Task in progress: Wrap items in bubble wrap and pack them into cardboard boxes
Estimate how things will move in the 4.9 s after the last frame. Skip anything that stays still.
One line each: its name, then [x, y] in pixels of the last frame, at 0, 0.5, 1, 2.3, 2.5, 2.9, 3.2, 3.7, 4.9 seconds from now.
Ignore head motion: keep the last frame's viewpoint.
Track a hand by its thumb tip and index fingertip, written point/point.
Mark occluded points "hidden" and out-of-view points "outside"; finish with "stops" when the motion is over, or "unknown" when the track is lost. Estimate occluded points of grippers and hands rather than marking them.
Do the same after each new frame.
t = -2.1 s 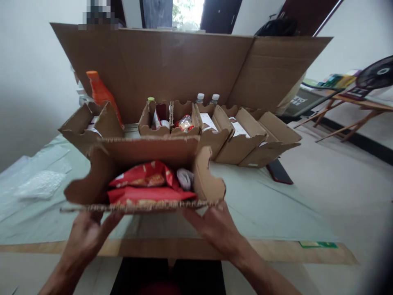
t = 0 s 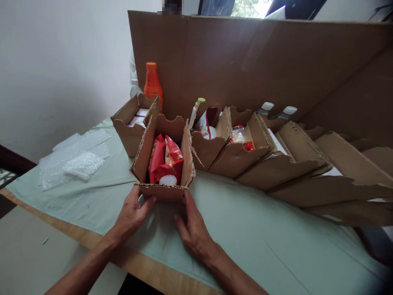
cardboard box with red snack bags: [164, 162] [171, 134] [168, 131] stops
cardboard box with white and purple packs: [134, 125] [134, 125] [134, 125] [92, 171] [138, 210] [189, 218] [243, 195] [235, 187] [246, 201]
folded bubble wrap sheet: [83, 166] [83, 166] [83, 166] [83, 166] [83, 166] [83, 166] [83, 166] [83, 166] [242, 272]
left hand: [153, 195]/[150, 191] [161, 162]/[153, 155] [172, 176]/[172, 162] [94, 223]/[76, 205] [103, 223]/[84, 198] [150, 232]/[143, 207] [191, 195]/[189, 173] [108, 186]/[111, 179] outside
right hand: [178, 215]/[184, 188] [181, 209]/[178, 190] [182, 208]/[176, 191] [145, 183]/[145, 188] [207, 195]/[201, 193] [221, 254]/[221, 224] [246, 223]/[247, 213] [238, 219]/[241, 216] [279, 262]/[271, 238]

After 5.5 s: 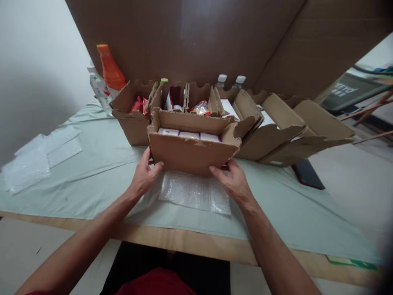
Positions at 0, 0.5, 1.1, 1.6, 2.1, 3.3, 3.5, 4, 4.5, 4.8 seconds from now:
folded bubble wrap sheet: [195, 192] [195, 192] [194, 192] [203, 199] [201, 197] [179, 202] [180, 204] [181, 202] [180, 197] [191, 195]
left hand: [162, 161]/[158, 146] [167, 190]/[175, 178] [169, 190]/[173, 181] [184, 192]/[198, 177] [167, 185]/[170, 187] [155, 193]/[155, 187] [155, 192]/[155, 193] [150, 218]/[156, 207] [178, 221]/[176, 196] [172, 209]/[174, 192]
right hand: [210, 166]/[213, 156] [217, 184]/[214, 174] [236, 197]/[232, 188] [226, 198]/[222, 197] [245, 206]/[237, 210] [201, 199]/[202, 195] [207, 199]/[203, 197] [228, 228]/[219, 216] [187, 198]/[189, 182] [213, 195]/[213, 183]

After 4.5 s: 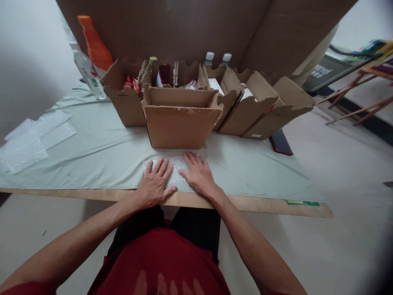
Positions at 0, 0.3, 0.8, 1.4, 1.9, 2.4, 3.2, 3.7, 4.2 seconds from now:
folded bubble wrap sheet: [176, 170] [184, 167] [181, 173] [183, 175] [188, 175] [186, 176] [193, 100] [182, 100] [188, 96]
left hand: [174, 186]/[172, 168] [169, 177]/[170, 164] [157, 170]/[158, 155] [170, 175]/[179, 169] [162, 168]/[167, 158] [161, 166]/[154, 151] [144, 128]/[150, 117] [162, 107]/[151, 104] [172, 96]/[158, 111]
right hand: [182, 168]/[183, 156] [204, 163]/[203, 154] [203, 165]/[204, 167] [188, 174]/[184, 163] [216, 171]/[216, 163] [209, 169]/[212, 160] [233, 136]/[225, 121] [204, 106]/[218, 107] [204, 91]/[211, 101]

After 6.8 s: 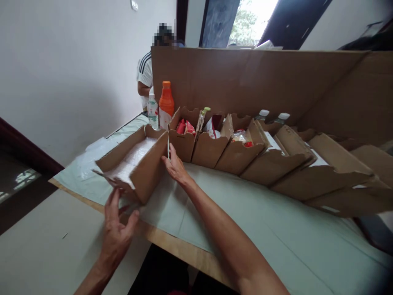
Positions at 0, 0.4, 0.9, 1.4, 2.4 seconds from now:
cardboard box with white and purple packs: [135, 164] [145, 148] [158, 133] stops
left hand: [137, 205]/[118, 185] [149, 183]/[134, 165] [167, 172]/[167, 165] [165, 174]/[170, 175] [171, 186]/[171, 177]
right hand: [160, 158]/[164, 142] [162, 170]/[160, 163] [168, 173]/[163, 169] [161, 197]/[158, 191] [158, 227]/[160, 215]

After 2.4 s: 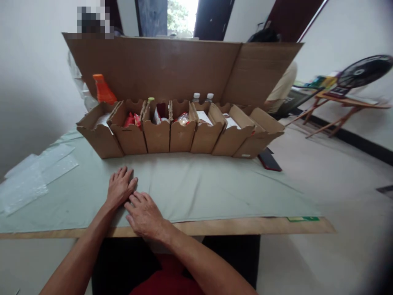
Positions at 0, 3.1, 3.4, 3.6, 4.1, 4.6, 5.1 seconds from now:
loosely rolled bubble wrap piece: hidden [259, 136] [248, 133] [189, 181] [175, 191] [175, 190] [165, 173]
right hand: [125, 217]/[125, 207] [262, 131]/[261, 130] [259, 130]/[260, 133] [209, 159]/[206, 160] [236, 129]/[235, 129] [227, 132]/[232, 135] [235, 120]/[230, 121]

